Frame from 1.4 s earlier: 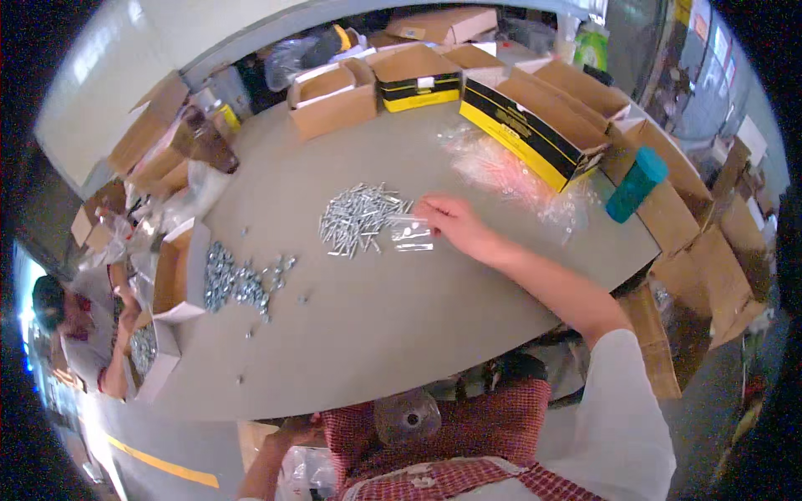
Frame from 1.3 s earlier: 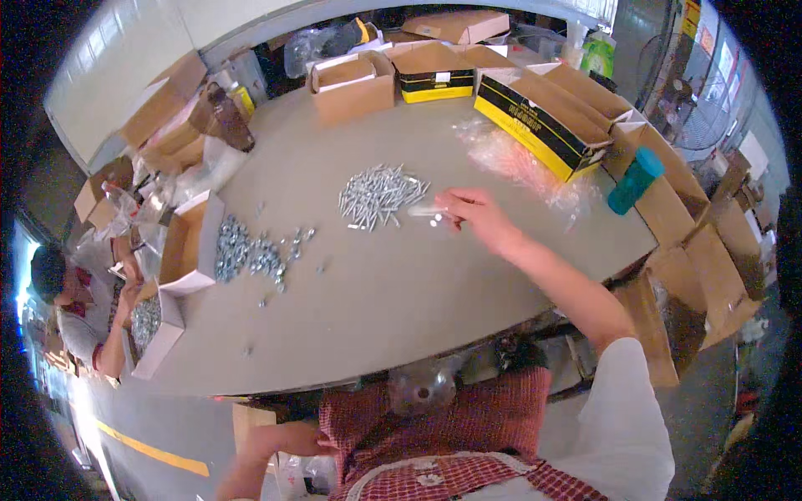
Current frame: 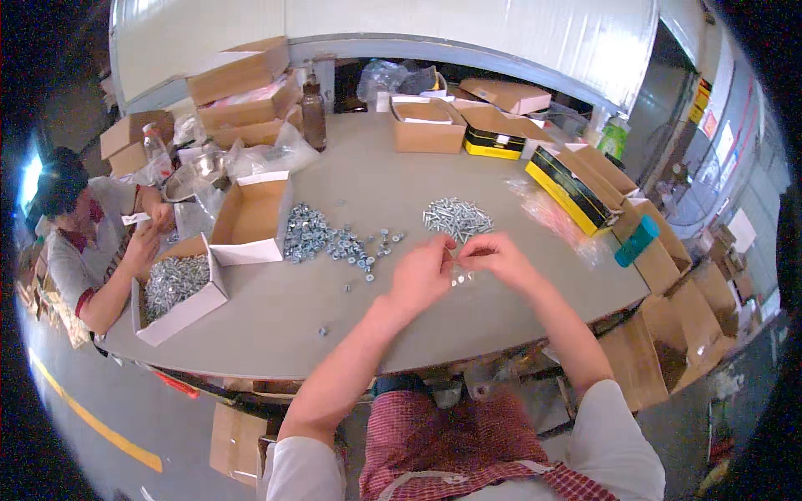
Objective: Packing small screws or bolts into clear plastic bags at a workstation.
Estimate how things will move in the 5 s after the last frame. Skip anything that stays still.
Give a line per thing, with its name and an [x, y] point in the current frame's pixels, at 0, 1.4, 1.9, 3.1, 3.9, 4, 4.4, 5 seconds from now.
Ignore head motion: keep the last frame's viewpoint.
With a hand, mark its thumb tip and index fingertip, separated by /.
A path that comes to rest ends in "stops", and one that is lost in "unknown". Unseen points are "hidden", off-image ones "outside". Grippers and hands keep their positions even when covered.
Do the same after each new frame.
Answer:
small clear zip bag with white caps: [460, 271] [455, 264] [450, 258] [448, 258] hidden hidden hidden [452, 231]
left hand: [451, 260]/[451, 248] [453, 262]/[447, 267] [441, 249]/[438, 255] [441, 257]/[439, 257] [461, 262]/[456, 254] [463, 259]/[455, 257] [469, 260]/[459, 260] [431, 234]/[433, 243]
right hand: [465, 262]/[463, 260] [456, 277]/[466, 276] [453, 267]/[455, 250] [454, 266]/[448, 252] [461, 266]/[454, 252] [469, 264]/[463, 252] [476, 251]/[471, 245] [471, 250]/[468, 242]

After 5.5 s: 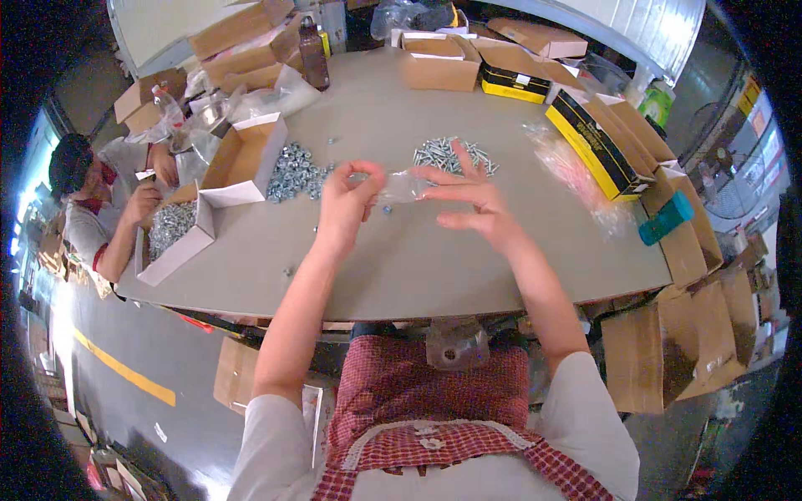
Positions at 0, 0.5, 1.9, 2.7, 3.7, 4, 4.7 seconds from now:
small clear zip bag with white caps: [400, 188] hidden hidden hidden hidden hidden [390, 376]
few silver screws: hidden hidden hidden [466, 198] [454, 346] [464, 345] hidden
left hand: [381, 179]/[377, 174] [351, 294]/[342, 288] [485, 366]/[478, 351] [477, 356]/[465, 350] [479, 352]/[465, 335] [467, 344]/[458, 330] [412, 397]/[421, 352]
right hand: [439, 222]/[425, 198] [385, 240]/[362, 233] [478, 293]/[459, 272] [467, 221]/[473, 189] [483, 285]/[465, 326] [503, 306]/[490, 332] [415, 376]/[404, 372]

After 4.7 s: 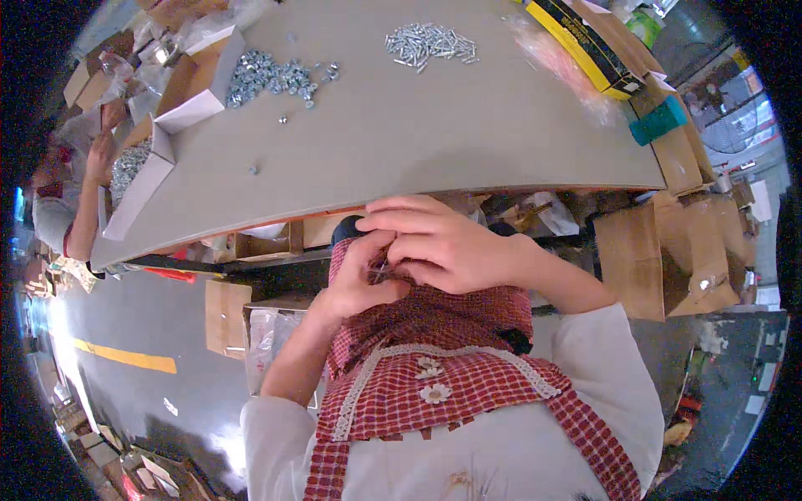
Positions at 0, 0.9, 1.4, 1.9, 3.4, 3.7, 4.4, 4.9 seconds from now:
small clear zip bag with white caps: [380, 268] [422, 219] [607, 161] hidden hidden hidden hidden hidden
small clear zip bag with white caps: hidden hidden hidden [604, 117] [472, 191] [447, 198] [454, 187] [430, 172]
left hand: [407, 293]/[411, 239] [404, 208]/[403, 208] [362, 151]/[364, 151] [366, 153]/[369, 151] [464, 167]/[463, 169] [436, 171]/[438, 168] [455, 184]/[449, 198] [420, 177]/[418, 175]
right hand: [408, 263]/[395, 258] [433, 223]/[439, 211] [623, 180]/[615, 179] [588, 127]/[598, 117] [499, 154]/[483, 156] [472, 177]/[466, 175] [450, 202]/[462, 204] [436, 194]/[442, 191]

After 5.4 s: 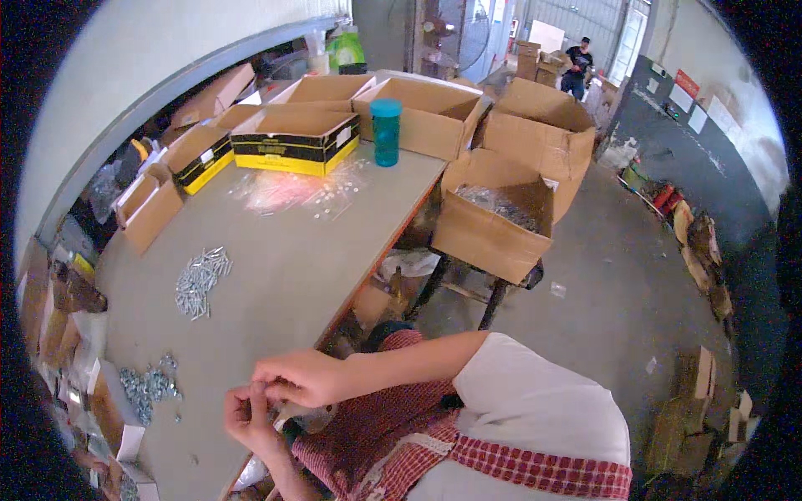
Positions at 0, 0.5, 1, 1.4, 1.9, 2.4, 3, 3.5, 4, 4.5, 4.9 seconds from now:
small clear zip bag with white caps: [271, 403] [275, 380] [273, 387] [281, 389] [286, 379] [275, 396] [249, 379] [246, 385] hidden hidden hidden
few silver cam nuts: hidden hidden hidden hidden hidden hidden hidden hidden hidden [172, 399] [199, 389]
left hand: [255, 385]/[257, 394] [265, 378]/[266, 376] [265, 384]/[264, 382] [274, 384]/[272, 382] [275, 391]/[274, 391] [260, 388]/[267, 396] [234, 378]/[243, 378] [224, 389]/[224, 390] [288, 411]/[267, 395] [285, 462]/[275, 474] [335, 439]/[325, 448]
right hand: [271, 396]/[263, 385] [278, 376]/[265, 369] [280, 381]/[264, 371] [281, 378]/[272, 367] [287, 367]/[281, 356] [291, 384]/[268, 385] [275, 373]/[262, 372] [296, 391]/[266, 386] [320, 424]/[296, 422] [202, 408]/[188, 405] [209, 390]/[184, 384]

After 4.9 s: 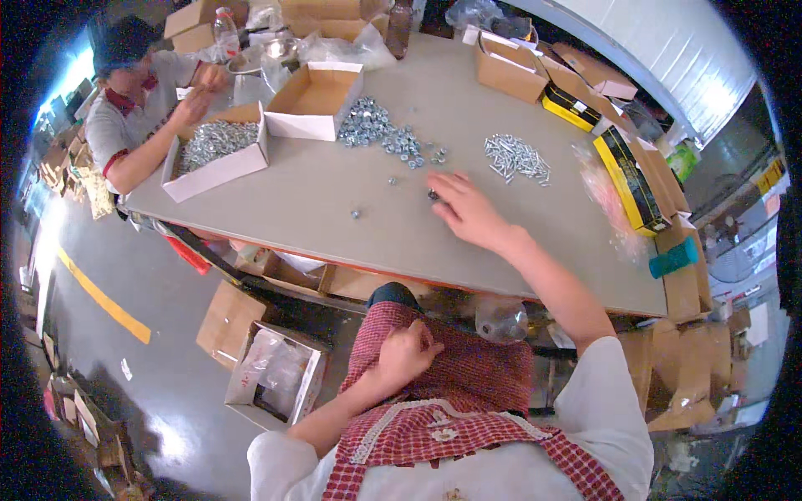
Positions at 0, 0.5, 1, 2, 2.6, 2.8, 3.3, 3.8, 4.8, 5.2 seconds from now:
few silver cam nuts: [434, 195] [460, 267] [481, 330] hidden hidden hidden hidden hidden hidden hidden
few silver screws: hidden hidden hidden [507, 174] [516, 194] [527, 203] [511, 317] [505, 321] hidden hidden
left hand: [441, 345]/[426, 339] [494, 350]/[485, 334] [503, 339]/[496, 319] [504, 335]/[489, 321] [499, 335]/[485, 323] [498, 336]/[486, 325] [503, 334]/[494, 313] [492, 334]/[485, 318] [481, 283]/[483, 278] [499, 288]/[499, 285]
right hand: [438, 207]/[428, 178] [449, 248]/[435, 214] [512, 316]/[504, 285] [504, 202]/[505, 175] [515, 186]/[515, 186] [540, 174]/[521, 191] [541, 270]/[528, 307] [524, 316]/[522, 315] [515, 301]/[520, 294] [510, 301]/[516, 288]

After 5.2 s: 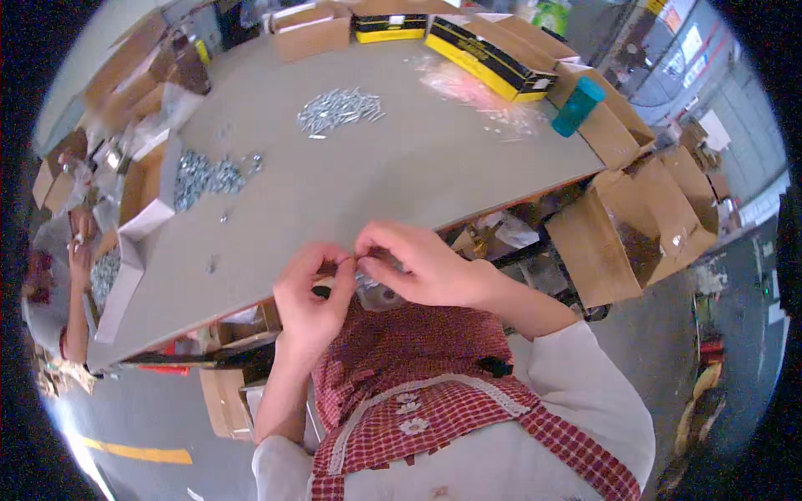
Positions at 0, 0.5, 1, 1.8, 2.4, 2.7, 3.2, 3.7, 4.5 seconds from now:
small clear zip bag with white caps: [362, 274] [389, 247] [630, 201] hidden hidden hidden hidden hidden hidden
small clear zip bag with white caps: hidden hidden hidden [510, 128] [424, 231] [383, 244] [391, 240] [385, 250] [368, 231]
left hand: [347, 263]/[344, 260] [371, 231]/[369, 231] [340, 203]/[339, 207] [334, 204]/[335, 201] [407, 215]/[407, 215] [374, 228]/[373, 226] [380, 229]/[368, 227] [380, 231]/[374, 245] [361, 233]/[358, 242]
right hand: [367, 269]/[366, 252] [418, 254]/[418, 248] [571, 178]/[568, 171] [517, 145]/[511, 141] [435, 205]/[421, 194] [405, 236]/[401, 228] [393, 251]/[403, 245] [392, 258]/[403, 258] [380, 249]/[389, 235]

